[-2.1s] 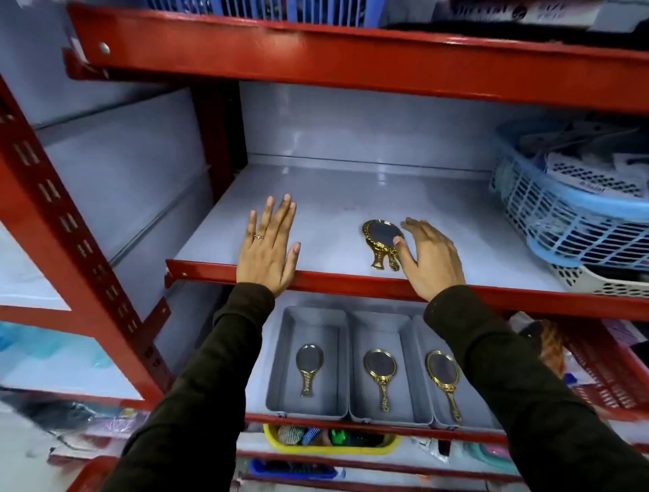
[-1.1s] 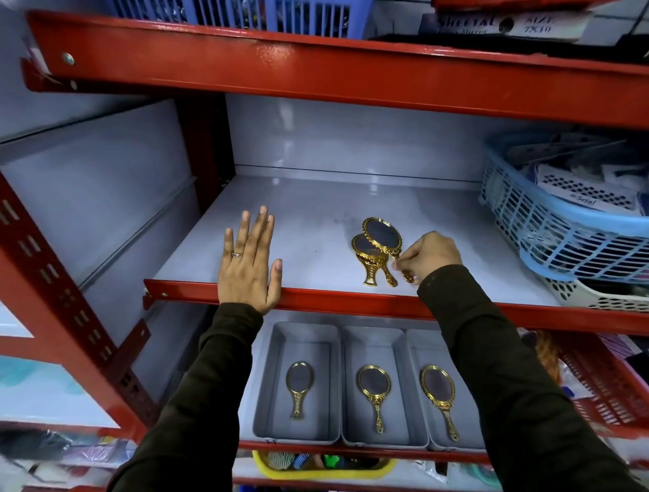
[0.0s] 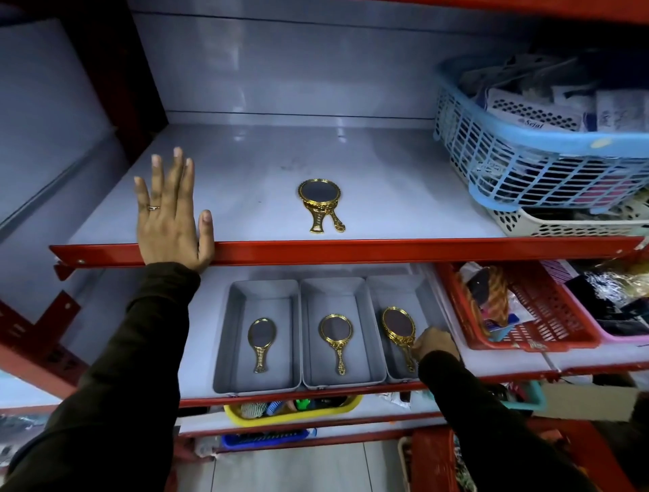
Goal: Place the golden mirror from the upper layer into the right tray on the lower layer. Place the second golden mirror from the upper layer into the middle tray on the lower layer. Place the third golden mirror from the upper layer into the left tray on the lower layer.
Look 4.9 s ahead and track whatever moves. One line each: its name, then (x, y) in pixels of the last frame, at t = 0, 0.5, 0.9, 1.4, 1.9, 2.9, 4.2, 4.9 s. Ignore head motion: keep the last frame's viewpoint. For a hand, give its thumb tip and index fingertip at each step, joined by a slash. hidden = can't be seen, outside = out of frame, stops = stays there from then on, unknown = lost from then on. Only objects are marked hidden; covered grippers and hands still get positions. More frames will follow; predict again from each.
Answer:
round golden hand mirror: (321, 197) (321, 197) (321, 197) (321, 197) (322, 196) (343, 324) (336, 328) (336, 328)
right hand: (421, 347)/(423, 349) (418, 348)/(421, 350) (412, 335)/(419, 335) (341, 213)/(357, 220) (327, 220)/(342, 205) (363, 359)/(373, 358) (301, 283)/(310, 283) (315, 215)/(333, 204)

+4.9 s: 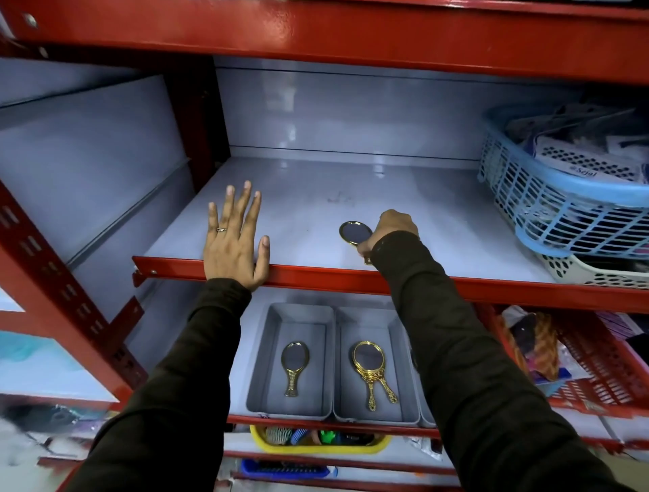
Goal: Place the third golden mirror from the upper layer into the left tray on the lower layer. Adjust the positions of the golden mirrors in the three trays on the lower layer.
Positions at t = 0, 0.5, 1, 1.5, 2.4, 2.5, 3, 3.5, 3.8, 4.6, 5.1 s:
small golden hand mirror: (357, 235) (356, 220) (299, 358) (294, 357) stops
left hand: (263, 232)/(251, 190) (264, 234)/(253, 192) (264, 234)/(252, 191) (265, 233)/(252, 192) (266, 233)/(254, 193) (268, 237)/(256, 197) (409, 353)/(405, 333) (438, 352)/(443, 365) (430, 357)/(438, 375) (425, 355)/(428, 369) (428, 355)/(430, 370)
right hand: (359, 247)/(377, 238) (355, 239)/(374, 240) (305, 387)/(319, 376) (291, 379)/(308, 366) (326, 362)/(339, 365) (337, 363)/(348, 364) (451, 368)/(446, 376) (469, 364)/(458, 374) (465, 373)/(455, 386) (452, 379)/(448, 384) (459, 382)/(453, 390)

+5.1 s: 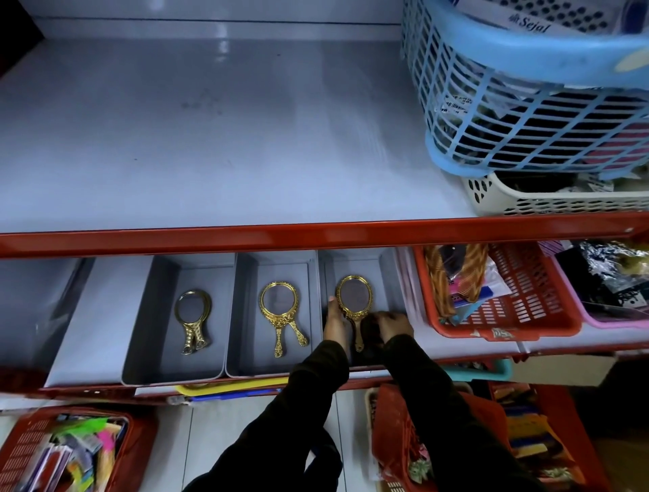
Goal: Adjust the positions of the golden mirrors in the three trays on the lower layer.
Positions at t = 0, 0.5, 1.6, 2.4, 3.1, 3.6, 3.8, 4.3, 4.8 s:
left hand: (334, 296)/(342, 307) (333, 280)/(341, 292) (236, 300)/(261, 314) (240, 296)/(261, 311) (247, 297)/(273, 308) (242, 290)/(266, 299) (242, 286)/(268, 296) (245, 287)/(267, 299) (236, 288)/(251, 297)
right hand: (374, 315)/(370, 322) (378, 294)/(369, 304) (291, 299)/(294, 309) (294, 303)/(291, 311) (290, 311)/(283, 318) (292, 294)/(291, 303) (294, 293)/(294, 301) (295, 296)/(297, 302) (292, 295)/(291, 298)

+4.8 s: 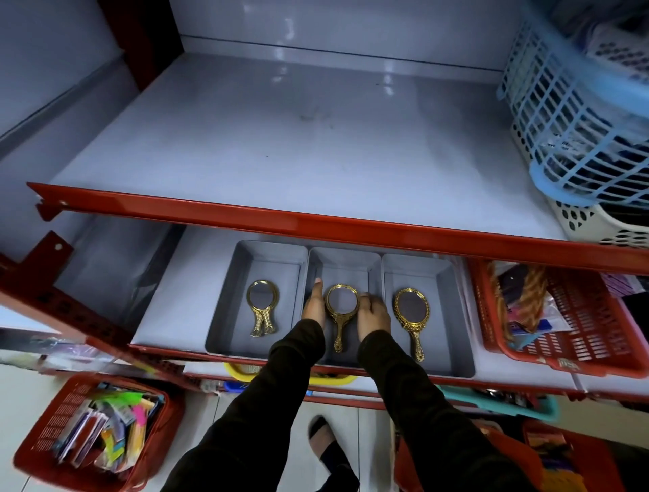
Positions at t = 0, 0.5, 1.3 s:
left hand: (319, 280)/(323, 292) (243, 265)/(261, 274) (234, 284)/(263, 301)
right hand: (366, 295)/(360, 299) (313, 280)/(307, 286) (272, 295)/(266, 306)

